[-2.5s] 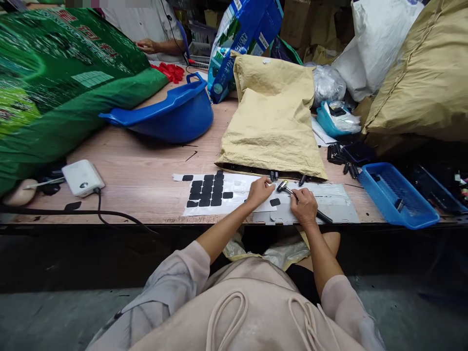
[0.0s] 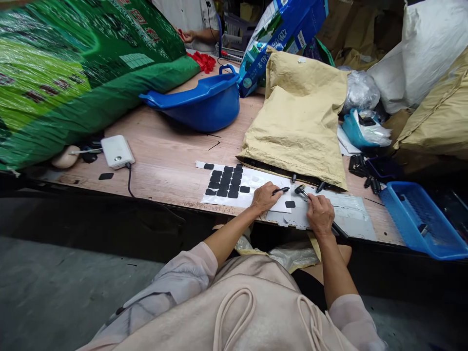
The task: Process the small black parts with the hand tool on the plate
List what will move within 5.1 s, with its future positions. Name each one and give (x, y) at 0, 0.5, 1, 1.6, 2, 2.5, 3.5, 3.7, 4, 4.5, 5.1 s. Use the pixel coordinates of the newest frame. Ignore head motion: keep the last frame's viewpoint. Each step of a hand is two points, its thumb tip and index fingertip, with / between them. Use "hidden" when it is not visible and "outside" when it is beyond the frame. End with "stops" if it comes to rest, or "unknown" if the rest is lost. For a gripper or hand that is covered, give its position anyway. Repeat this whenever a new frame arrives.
small hammer with black handle: (321, 212) (321, 212) (320, 212) (320, 212) (319, 212) (319, 212) (316, 210) (309, 210) (309, 210) (302, 214) (318, 212)
small black cylindrical part: (281, 190) (282, 190) (289, 213) (279, 247) hidden hidden hidden hidden hidden hidden hidden
small black cylindrical part: (294, 177) (294, 177) (294, 177) (294, 177) (292, 182) (289, 189) (281, 190) (281, 191) (282, 190) (279, 189) (283, 186)
left hand: (280, 192)/(280, 191) (279, 190)/(281, 193) (286, 216)/(287, 216) (282, 254)/(284, 254) (287, 175)/(295, 178) (286, 192)/(287, 189) (281, 194)/(282, 190) (282, 194)/(283, 190) (282, 193)/(283, 190) (282, 194)/(283, 191) (280, 185)/(281, 190)
right hand: (310, 200)/(307, 195) (310, 201)/(308, 196) (310, 201)/(307, 196) (309, 201)/(307, 196) (308, 201)/(306, 196) (308, 201)/(306, 196) (308, 198)/(305, 191) (303, 197)/(299, 190) (301, 200)/(297, 189) (294, 202)/(289, 192) (307, 199)/(305, 194)

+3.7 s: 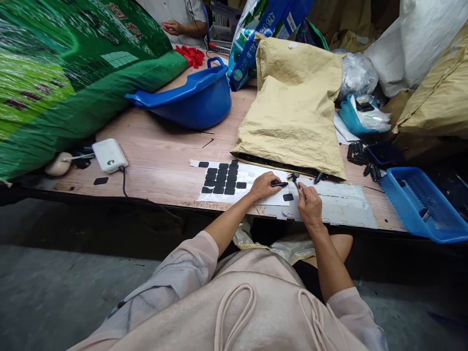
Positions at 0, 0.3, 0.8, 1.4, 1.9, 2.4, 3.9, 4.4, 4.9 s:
small black cylindrical part: (279, 184) (279, 183) (277, 183) (280, 179) (280, 181) (283, 184) (283, 183) (292, 242) hidden
left hand: (280, 187)/(281, 183) (280, 187)/(281, 184) (280, 187)/(281, 184) (277, 178)/(279, 184) (277, 179)/(278, 184) (280, 183)/(282, 185) (279, 182)/(282, 184) (289, 244)/(292, 240) (286, 230)/(284, 233)
right hand: (300, 189)/(297, 182) (299, 192)/(294, 181) (292, 194)/(287, 184) (305, 191)/(303, 186) (305, 192)/(303, 186) (297, 186)/(294, 181) (308, 188)/(308, 183) (306, 189)/(303, 188) (305, 189)/(303, 189)

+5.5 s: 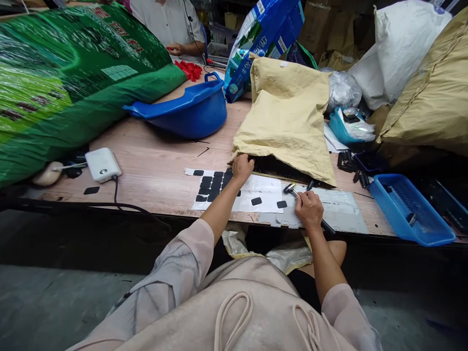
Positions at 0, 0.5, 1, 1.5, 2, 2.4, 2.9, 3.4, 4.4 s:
small hammer with black handle: (310, 209) (310, 209) (310, 209) (304, 211) (300, 210) (307, 208) (310, 206) stops
small black cylindrical part: hidden (254, 176) (275, 193) (274, 193) (273, 193) (274, 191) (275, 191) (276, 193) hidden
left hand: (252, 160)/(250, 163) (253, 180)/(254, 174) (274, 196)/(274, 192) (273, 196)/(274, 193) (274, 196)/(274, 194) (274, 194)/(274, 193) (270, 189)/(268, 198) (271, 190)/(269, 198) (268, 205)/(269, 204)
right hand: (299, 196)/(297, 196) (298, 196)/(296, 195) (298, 196)/(299, 196) (295, 196)/(291, 191) (289, 198)/(286, 192) (295, 194)/(292, 189) stops

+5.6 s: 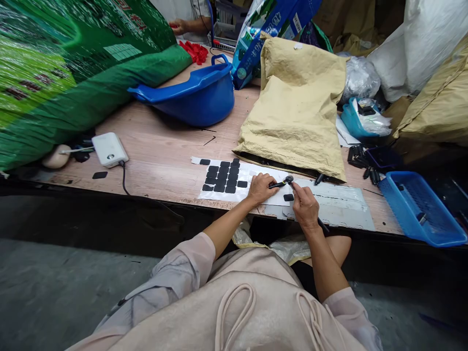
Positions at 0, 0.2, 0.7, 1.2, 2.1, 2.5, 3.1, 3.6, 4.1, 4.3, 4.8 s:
small hammer with black handle: (306, 204) (307, 203) (314, 200) stops
small black cylindrical part: (276, 184) (278, 184) (277, 184) (277, 184) (291, 229) hidden hidden hidden hidden hidden hidden
small black cylindrical part: (319, 179) (319, 179) (319, 179) (319, 179) (319, 179) (319, 179) (319, 177) (299, 174) (280, 185) (279, 186) (280, 189)
left hand: (277, 189)/(276, 186) (278, 188)/(276, 186) (277, 188)/(276, 185) (276, 188)/(275, 184) (288, 230)/(287, 230) (278, 241)/(277, 235) (320, 181)/(313, 180) (296, 179)/(295, 177) (275, 192)/(276, 186) (273, 192)/(276, 186) (271, 189)/(283, 187)
right hand: (296, 190)/(292, 182) (296, 190)/(292, 181) (302, 187)/(299, 181) (304, 189)/(302, 184) (303, 190)/(301, 185) (303, 189)/(301, 184) (302, 193)/(300, 192) stops

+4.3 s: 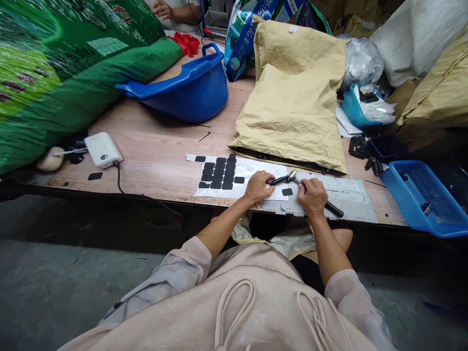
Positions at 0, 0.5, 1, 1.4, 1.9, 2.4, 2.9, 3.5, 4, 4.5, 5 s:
small hammer with black handle: (316, 195) (316, 195) (315, 196) (315, 195) (315, 195) (316, 195) (309, 196) (306, 200) (310, 200) stops

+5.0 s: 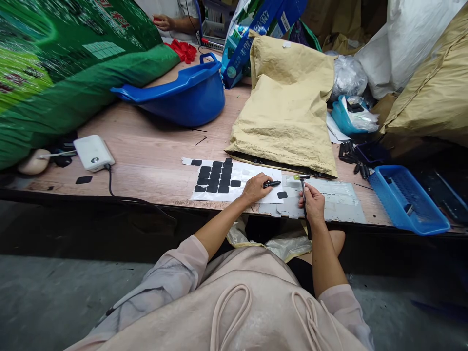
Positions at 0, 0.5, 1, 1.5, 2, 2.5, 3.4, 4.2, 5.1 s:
small hammer with black handle: (306, 203) (306, 203) (306, 203) (306, 203) (306, 203) (302, 202) (320, 198) stops
left hand: (270, 187)/(272, 182) (272, 189)/(272, 184) (272, 189)/(273, 184) (272, 188)/(273, 184) (272, 188)/(273, 184) (273, 188)/(275, 185) (273, 189)/(274, 185) (282, 239)/(281, 237) (260, 169)/(257, 170)
right hand: (303, 186)/(301, 183) (303, 186)/(302, 183) (303, 186)/(302, 183) (303, 186)/(302, 183) (303, 186)/(302, 183) (292, 192)/(290, 185) (309, 187)/(303, 181) stops

